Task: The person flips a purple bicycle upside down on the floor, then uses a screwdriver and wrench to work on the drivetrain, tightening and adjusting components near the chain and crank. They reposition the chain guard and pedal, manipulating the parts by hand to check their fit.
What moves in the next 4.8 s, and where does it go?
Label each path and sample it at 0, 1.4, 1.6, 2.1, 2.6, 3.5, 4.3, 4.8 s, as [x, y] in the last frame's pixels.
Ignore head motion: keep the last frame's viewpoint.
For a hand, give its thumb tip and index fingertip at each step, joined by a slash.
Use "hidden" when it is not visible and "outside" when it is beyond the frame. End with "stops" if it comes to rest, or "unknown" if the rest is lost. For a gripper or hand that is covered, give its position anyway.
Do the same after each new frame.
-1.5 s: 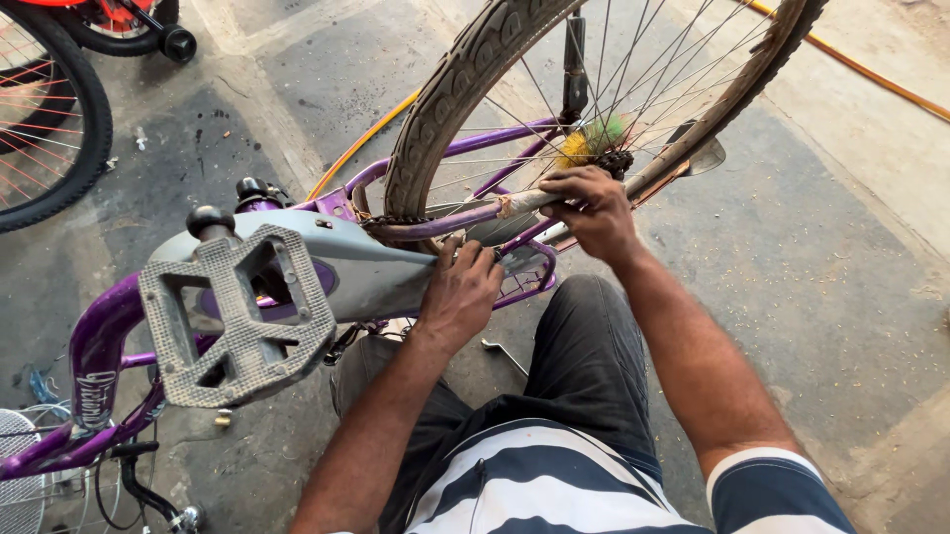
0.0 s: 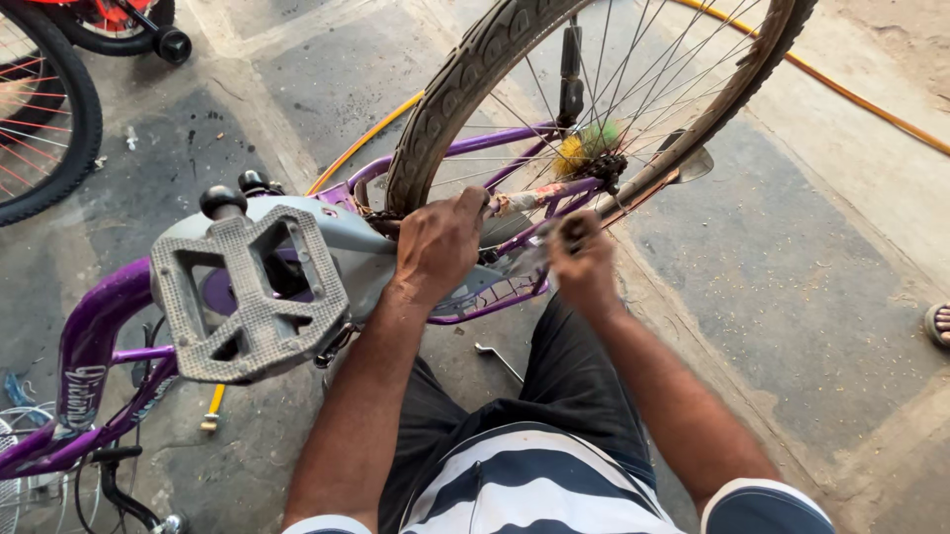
grey and purple chain guard: [361, 264] [366, 270] [364, 267] [363, 266] [354, 272] [432, 268] [386, 275] [385, 170]
grey bicycle pedal: [248, 295] [248, 295] [248, 295] [248, 295] [248, 295] [248, 295] [248, 295] [245, 315]
scrap of dirty plastic wrap: [534, 254] [542, 201] [504, 184] [551, 154] hidden hidden hidden hidden
left hand: [484, 210]/[478, 202] [480, 208]/[478, 202] [480, 209]/[479, 199] [480, 209]/[477, 202] [506, 304]/[506, 293] [383, 385]/[384, 377] [258, 399]/[254, 404] [385, 328]/[297, 284]
right hand: [553, 233]/[558, 234] [566, 200]/[553, 189] [507, 230]/[510, 189] [541, 153]/[540, 166] [647, 377]/[670, 387] [483, 388]/[469, 363] [449, 249]/[446, 237] [480, 210]/[479, 214]

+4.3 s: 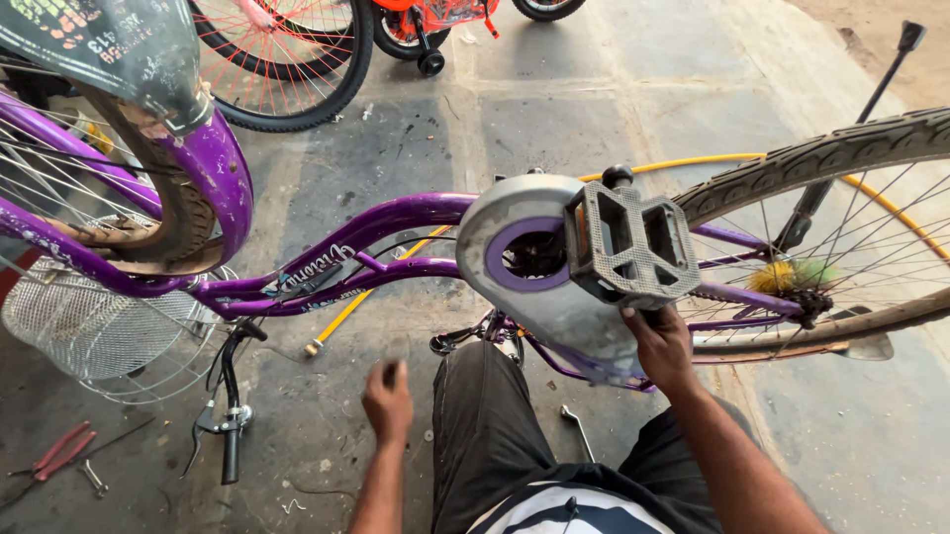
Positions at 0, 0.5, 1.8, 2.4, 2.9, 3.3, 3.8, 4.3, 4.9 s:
grey and purple chain guard: [557, 297] [630, 212] [640, 257] [645, 259] [653, 251] [667, 257] [680, 258] [685, 262] [645, 276]
grey bicycle pedal: [632, 245] [636, 249] [684, 254] [684, 254] [684, 254] [684, 254] [670, 247] [657, 249] [617, 244]
left hand: [403, 344]/[393, 346] [699, 314]/[684, 245] [564, 227]/[529, 142] [611, 316]/[537, 146] [595, 317]/[546, 127] [609, 319]/[550, 131] [612, 321]/[544, 139] [591, 313]/[531, 130] [636, 178]/[623, 60]
right hand: [625, 302]/[624, 291] [696, 279]/[689, 283] [687, 215]/[685, 143] [696, 190]/[707, 162] [703, 221]/[677, 149] [718, 244]/[703, 130] [706, 275]/[729, 146] [689, 269]/[724, 135] [662, 259]/[696, 131]

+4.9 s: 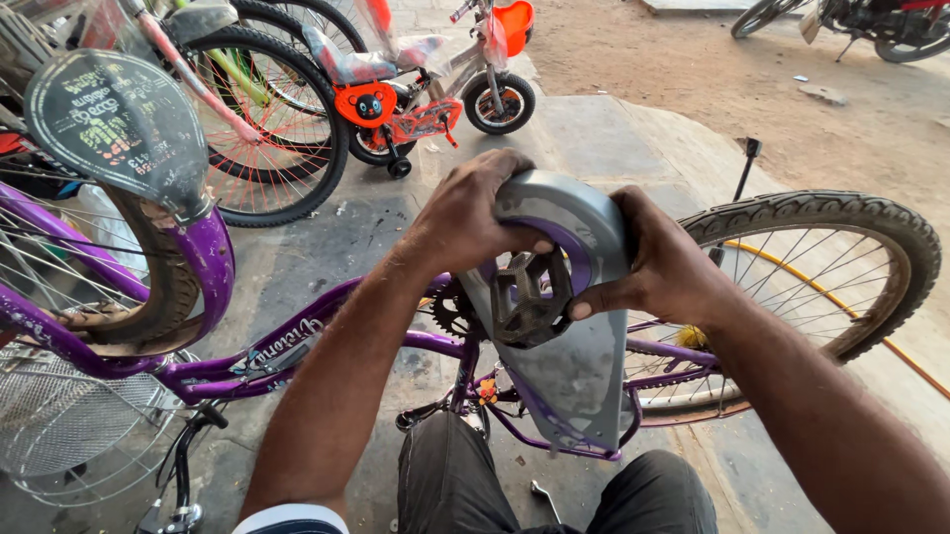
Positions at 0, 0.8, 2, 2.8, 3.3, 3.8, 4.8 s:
grey and purple chain guard: [564, 326] [544, 331] [479, 302] [474, 291] [453, 297] [481, 328] [514, 354]
grey bicycle pedal: [531, 297] [487, 295] [476, 300] [482, 301] [481, 303] [494, 292] [456, 295]
left hand: [550, 250]/[529, 167] [447, 319]/[450, 208] [434, 282]/[420, 239] [440, 310]/[401, 257] [438, 351]/[388, 280] [409, 255]/[403, 254] [469, 336]/[465, 301]
right hand: [574, 310]/[591, 215] [537, 316]/[567, 237] [508, 355]/[526, 195] [510, 353]/[528, 193] [511, 354]/[517, 195] [539, 256]/[530, 222] [511, 293]/[514, 255]

